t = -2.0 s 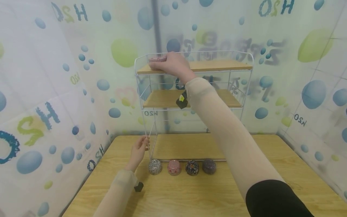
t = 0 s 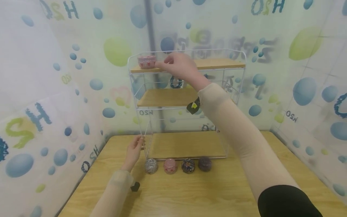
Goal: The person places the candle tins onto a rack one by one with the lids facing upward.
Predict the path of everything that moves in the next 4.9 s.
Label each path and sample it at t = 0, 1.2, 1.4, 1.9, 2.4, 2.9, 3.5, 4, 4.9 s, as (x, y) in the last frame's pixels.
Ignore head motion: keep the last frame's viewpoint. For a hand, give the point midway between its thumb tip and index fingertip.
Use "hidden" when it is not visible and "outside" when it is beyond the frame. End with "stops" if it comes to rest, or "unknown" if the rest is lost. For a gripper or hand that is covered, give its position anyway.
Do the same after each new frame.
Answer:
right hand: (158, 68) (189, 110) (192, 121) (197, 138) (202, 154) (202, 159) (201, 161) (202, 162) (202, 164)

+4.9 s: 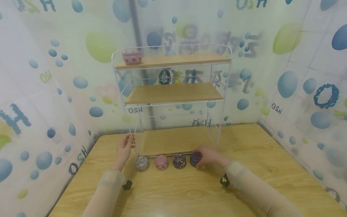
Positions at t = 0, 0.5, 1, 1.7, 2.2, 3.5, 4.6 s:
purple candle tin: (196, 159) (196, 159) (196, 159) (197, 156) (197, 152) (197, 147) (194, 145)
right hand: (192, 160) (192, 160) (192, 160) (193, 156) (192, 152) (192, 148) (191, 147)

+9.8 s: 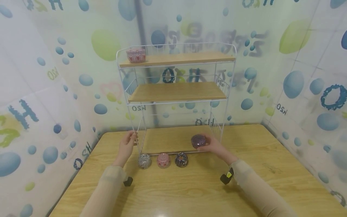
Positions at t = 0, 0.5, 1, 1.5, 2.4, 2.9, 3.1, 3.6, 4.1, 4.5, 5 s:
purple candle tin: (199, 142) (199, 140) (200, 137) (200, 134) (197, 130) (198, 127) (198, 126) (198, 117) (197, 111) (198, 106) (195, 99)
right hand: (195, 142) (195, 141) (196, 138) (196, 135) (193, 131) (194, 128) (194, 127) (194, 119) (194, 111) (194, 107) (191, 99)

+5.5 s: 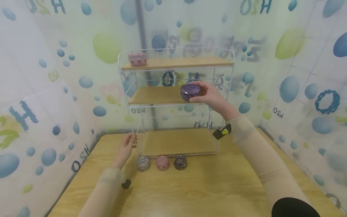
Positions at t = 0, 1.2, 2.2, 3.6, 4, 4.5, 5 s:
purple candle tin: (190, 92) (178, 78) (171, 62) (165, 56) (164, 57) (161, 58) (159, 58)
right hand: (187, 93) (174, 77) (167, 62) (158, 57) (158, 59) (157, 63) (156, 62)

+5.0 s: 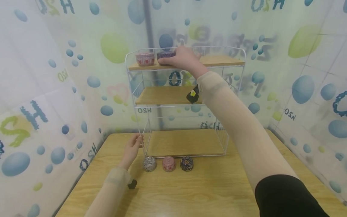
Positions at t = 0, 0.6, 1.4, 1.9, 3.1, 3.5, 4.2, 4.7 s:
right hand: (163, 61) (172, 61) (171, 64) (171, 64) (185, 69) (189, 83) (188, 115) (186, 133)

